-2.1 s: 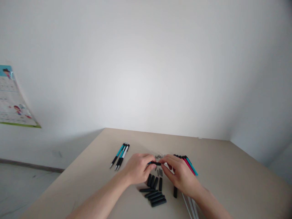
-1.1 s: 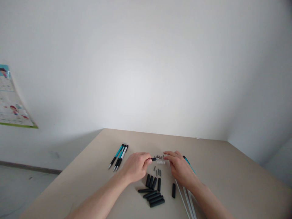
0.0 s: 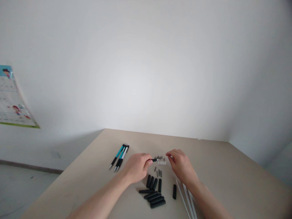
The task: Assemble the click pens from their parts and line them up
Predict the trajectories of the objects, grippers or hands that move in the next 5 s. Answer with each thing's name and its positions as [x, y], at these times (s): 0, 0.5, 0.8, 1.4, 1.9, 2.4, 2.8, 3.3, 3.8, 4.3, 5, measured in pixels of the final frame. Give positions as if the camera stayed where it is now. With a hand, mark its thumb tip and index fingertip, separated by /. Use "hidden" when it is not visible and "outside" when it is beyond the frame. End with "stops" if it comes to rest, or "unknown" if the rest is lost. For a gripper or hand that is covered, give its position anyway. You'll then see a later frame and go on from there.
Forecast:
teal click pen with black grip: [153, 160] [153, 161] [153, 160] [153, 160] [151, 160] [151, 160] [154, 162] [154, 162] [152, 162] [157, 158] [157, 152]
left hand: [151, 161]/[151, 165] [151, 161]/[151, 165] [151, 161]/[151, 165] [152, 161]/[153, 165] [153, 162]/[153, 163] [152, 162]/[155, 160] [152, 161]/[154, 163] [151, 161]/[152, 165] [153, 163]/[152, 165] [151, 157]/[150, 162] [151, 153]/[147, 150]
right hand: [170, 156]/[165, 156] [166, 157]/[164, 159] [170, 156]/[167, 159] [162, 158]/[161, 161] [161, 160]/[159, 163] [162, 161]/[165, 170] [163, 161]/[163, 171] [163, 161]/[164, 170] [161, 160]/[167, 173] [169, 156]/[174, 167] [173, 154]/[175, 165]

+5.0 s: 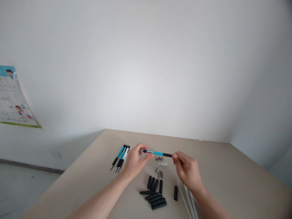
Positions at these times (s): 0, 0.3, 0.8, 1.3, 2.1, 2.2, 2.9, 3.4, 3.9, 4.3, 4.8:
teal click pen with black grip: [158, 153] [158, 154] [149, 156] [152, 171] [151, 167] [145, 160] [120, 146] [121, 146] [122, 147] hidden hidden
silver pen tip: hidden hidden hidden [153, 198] [150, 189] [141, 178] hidden hidden hidden hidden hidden
left hand: [152, 153]/[148, 151] [148, 148]/[147, 157] [144, 145]/[143, 146] [153, 153]/[152, 149] [154, 156]/[155, 152] [149, 150]/[150, 149] [118, 145]/[118, 148] [117, 148]/[119, 150] [118, 149]/[119, 151] [119, 147]/[120, 148] [126, 152]/[121, 151]
right hand: [174, 155]/[176, 166] [174, 156]/[176, 165] [158, 167]/[165, 181] [152, 180]/[161, 191] [155, 170]/[163, 183] [156, 168]/[164, 182] [160, 164]/[168, 177] stops

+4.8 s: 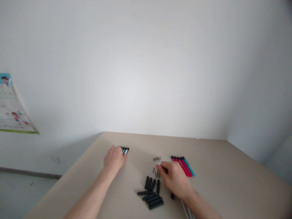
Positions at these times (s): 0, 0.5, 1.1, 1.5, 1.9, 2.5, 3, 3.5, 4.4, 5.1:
teal pen barrel: [189, 167] [189, 167] hidden hidden hidden [152, 165] [149, 157] [149, 159] [151, 160] [152, 161]
small white plastic insert: [165, 164] [165, 164] [165, 164] [165, 164] [165, 164] [165, 164] [165, 164] [167, 159] [161, 161] [161, 159]
left hand: [125, 154]/[120, 153] [124, 152]/[120, 153] [124, 152]/[120, 154] [124, 152]/[120, 154] [140, 152]/[142, 153] [152, 165]/[155, 168] [144, 158]/[147, 159] [144, 159]/[147, 161] [146, 161]/[148, 163] [148, 164]/[150, 164]
right hand: [157, 164]/[166, 176] [159, 163]/[168, 176] [180, 150]/[181, 160] [186, 155]/[185, 158] [188, 159]/[188, 163] [155, 166]/[152, 168] [165, 158]/[170, 164] [170, 157]/[167, 161] [163, 160]/[162, 162] [162, 160]/[160, 162]

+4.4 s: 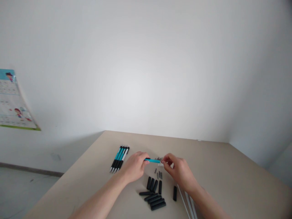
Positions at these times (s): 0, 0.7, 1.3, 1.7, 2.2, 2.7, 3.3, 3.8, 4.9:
white ink refill: [184, 201] [184, 201] [184, 201] [184, 201] [184, 201] [184, 201] [184, 202] [177, 190] [158, 162]
left hand: [147, 161]/[149, 163] [149, 164]/[150, 165] [152, 167]/[153, 166] [151, 162]/[152, 165] [148, 161]/[152, 162] [148, 161]/[157, 160] [153, 165]/[156, 167] [155, 168]/[158, 167] [152, 162]/[153, 162]
right hand: [164, 160]/[163, 163] [163, 160]/[161, 162] [163, 161]/[159, 161] [165, 160]/[160, 157] [181, 173]/[178, 176] [182, 179]/[179, 182] [179, 178]/[176, 180] [171, 168]/[170, 173] [165, 164]/[167, 177]

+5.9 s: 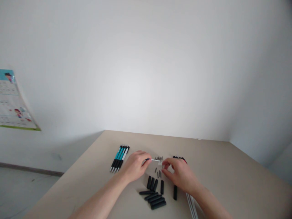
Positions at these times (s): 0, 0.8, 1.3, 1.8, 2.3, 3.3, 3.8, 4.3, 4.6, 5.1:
small metal spring: [162, 168] [161, 162] [158, 164] [157, 161] [156, 161] hidden hidden hidden hidden hidden
right hand: [165, 169]/[162, 167] [166, 165]/[160, 164] [162, 164]/[158, 165] [169, 163]/[165, 162] [167, 163]/[164, 165] [169, 166]/[164, 167] [169, 172]/[164, 173] [161, 209]/[158, 208] [161, 206]/[156, 205] [162, 208]/[160, 211]

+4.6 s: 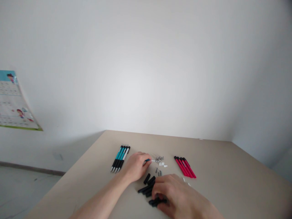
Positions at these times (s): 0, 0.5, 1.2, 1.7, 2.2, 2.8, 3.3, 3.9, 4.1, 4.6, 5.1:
teal pen barrel: [147, 161] [147, 161] [147, 158] [149, 160] [151, 162] [151, 163] [151, 163] [152, 161] [153, 162] stops
black pen front tube: [158, 202] [161, 206] [169, 157] [166, 161] [160, 163] [161, 162] [160, 164] stops
left hand: [151, 161]/[153, 163] [151, 161]/[153, 164] [150, 158]/[153, 161] [152, 161]/[154, 163] [155, 165]/[158, 165] [155, 164]/[157, 164] [154, 164]/[157, 164] [154, 162]/[156, 163] [154, 162]/[157, 164] stops
right hand: [162, 206]/[157, 206] [163, 209]/[161, 212] [170, 158]/[168, 160] [169, 161]/[166, 163] [163, 164]/[159, 165] [162, 164]/[160, 164] [162, 164]/[163, 171] [162, 163]/[165, 173] [163, 163]/[166, 174] [161, 164]/[167, 176] [161, 164]/[167, 176]

